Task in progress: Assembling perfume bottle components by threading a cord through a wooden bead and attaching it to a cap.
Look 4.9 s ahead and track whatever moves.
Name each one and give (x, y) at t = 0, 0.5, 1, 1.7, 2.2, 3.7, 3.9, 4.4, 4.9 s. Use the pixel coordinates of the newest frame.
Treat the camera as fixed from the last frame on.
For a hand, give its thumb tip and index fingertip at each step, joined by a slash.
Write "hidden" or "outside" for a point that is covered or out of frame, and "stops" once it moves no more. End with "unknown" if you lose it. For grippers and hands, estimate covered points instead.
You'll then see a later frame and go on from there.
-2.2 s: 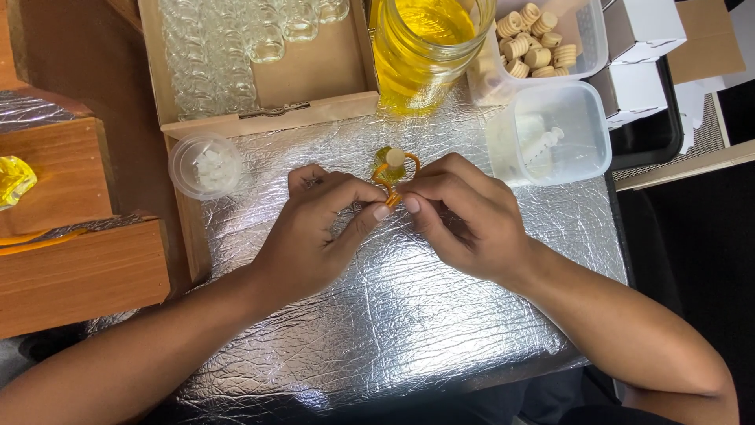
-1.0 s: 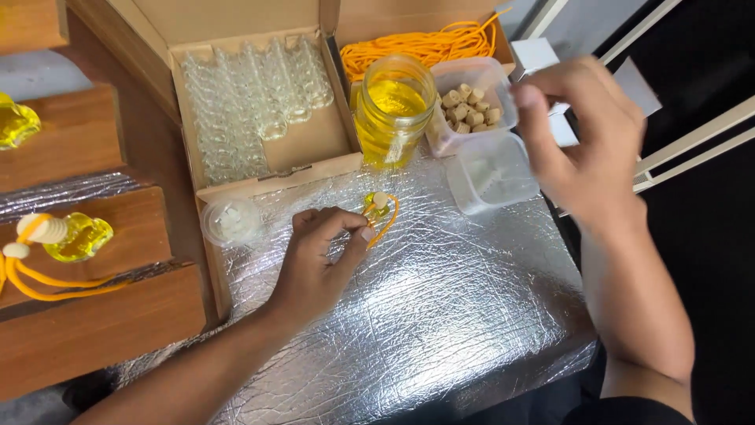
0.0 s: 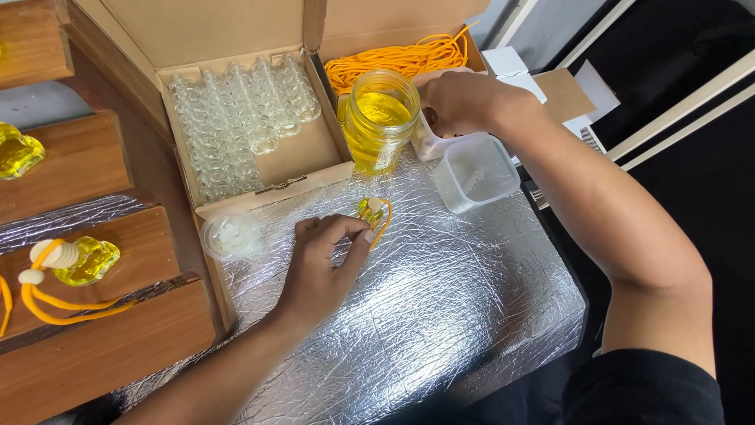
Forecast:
right hand: (438, 126)/(428, 121) (441, 131)/(442, 124) (445, 119)/(436, 118) (441, 109)/(447, 102) (447, 98)/(444, 93) (450, 104)/(429, 107) (444, 107)/(431, 114) (435, 141)/(449, 130) (463, 92)/(478, 94)

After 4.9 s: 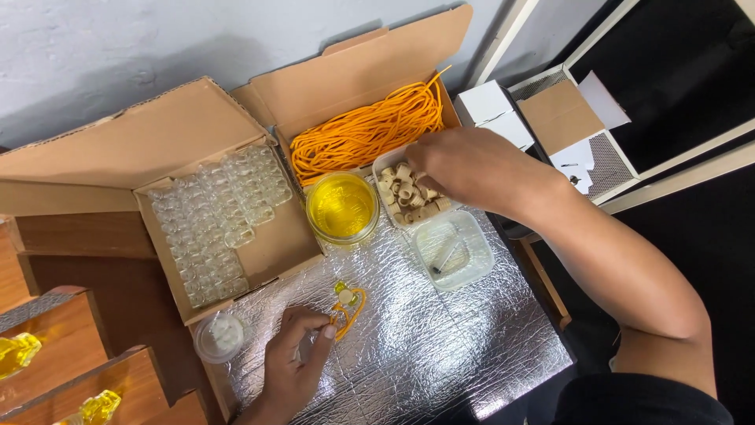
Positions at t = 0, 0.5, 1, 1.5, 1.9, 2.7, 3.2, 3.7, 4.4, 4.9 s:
orange cord: (346, 327) (345, 327) (345, 329) (343, 334) (341, 335) (333, 338) (319, 339) (319, 337) stops
small round wooden bead: hidden hidden hidden hidden hidden hidden hidden (333, 312) (349, 299) (319, 328)
left hand: (331, 332)/(335, 328) (330, 332)/(335, 327) (331, 335)/(336, 326) (328, 335)/(333, 328) (327, 335)/(331, 329) (312, 329)/(322, 330) (305, 330)/(315, 331) (307, 339)/(318, 340) (303, 344)/(316, 348) (306, 338)/(317, 343)
right hand: (420, 180)/(435, 181) (428, 198)/(423, 217) (433, 201)/(412, 216) (433, 202)/(425, 226) (408, 232)/(405, 232) (375, 381)/(367, 356) (338, 348)/(342, 334) (337, 320)/(328, 305) (354, 301)/(341, 299) (324, 332)/(314, 319)

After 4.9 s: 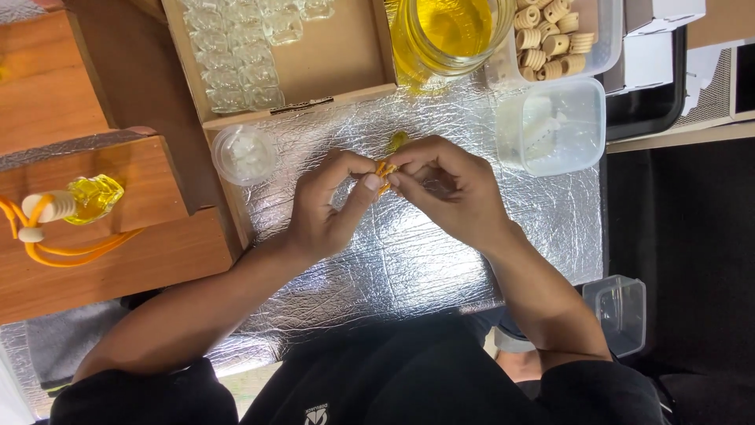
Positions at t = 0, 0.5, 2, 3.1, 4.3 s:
orange cord: (383, 177) (388, 177) (392, 180) (401, 175) (411, 197)
small round wooden bead: (390, 171) (394, 172) (391, 171) (411, 170) hidden
left hand: (373, 179)/(380, 189) (381, 178)/(385, 187) (379, 178)/(387, 184) (391, 182)/(396, 177) (382, 167)/(396, 152)
right hand: (393, 178)/(388, 158) (400, 173)/(392, 156) (401, 174)/(392, 161) (420, 167)/(413, 168) (466, 150)/(443, 175)

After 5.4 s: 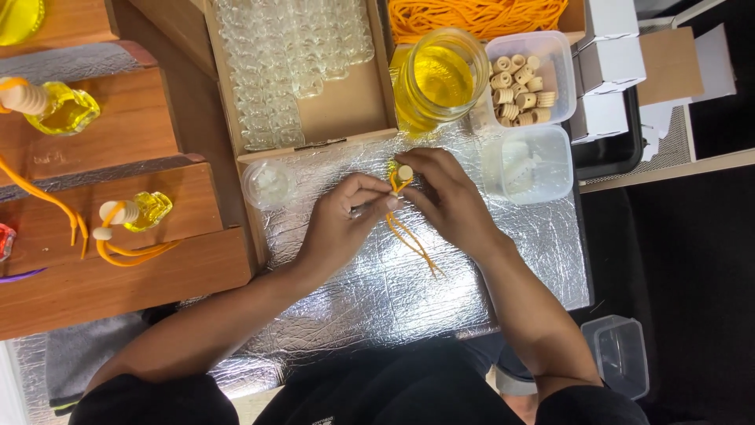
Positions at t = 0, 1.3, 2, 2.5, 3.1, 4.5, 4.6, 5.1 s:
orange cord: (403, 230) (410, 238) (406, 233) (409, 218) (400, 219) (357, 153) (357, 153) (348, 160)
left hand: (397, 201)/(390, 191) (401, 219)/(405, 214) (387, 203)/(395, 210) (366, 191)/(372, 200) (373, 191)/(374, 186) (382, 212)/(391, 211) (387, 217)/(396, 211) (397, 226)/(402, 214)
right hand: (402, 189)/(397, 158) (406, 181)/(405, 196) (406, 186)/(401, 192) (404, 189)/(402, 193) (416, 174)/(411, 177) (410, 174)/(408, 155) (410, 174)/(408, 154) (411, 171)/(401, 154)

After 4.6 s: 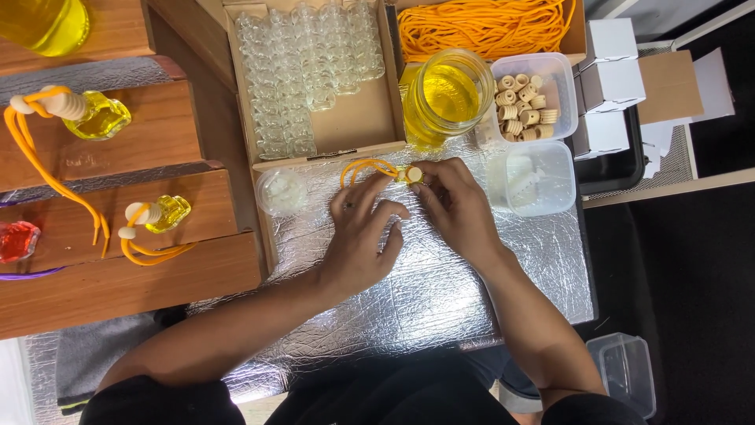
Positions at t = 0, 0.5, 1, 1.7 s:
small yellow perfume bottle with wooden cap: (412, 175) (402, 173) (393, 167) (396, 166)
orange cord: (367, 164) (358, 170) (351, 174) (350, 182)
small round wooden bead: (401, 176) (391, 173) (383, 170) (386, 167)
left hand: (394, 226)/(403, 220) (403, 236)/(409, 224) (403, 238)/(408, 222) (418, 253)/(433, 215)
right hand: (417, 185)/(416, 166) (419, 182)/(409, 166) (418, 184)/(405, 165) (435, 200)/(424, 190)

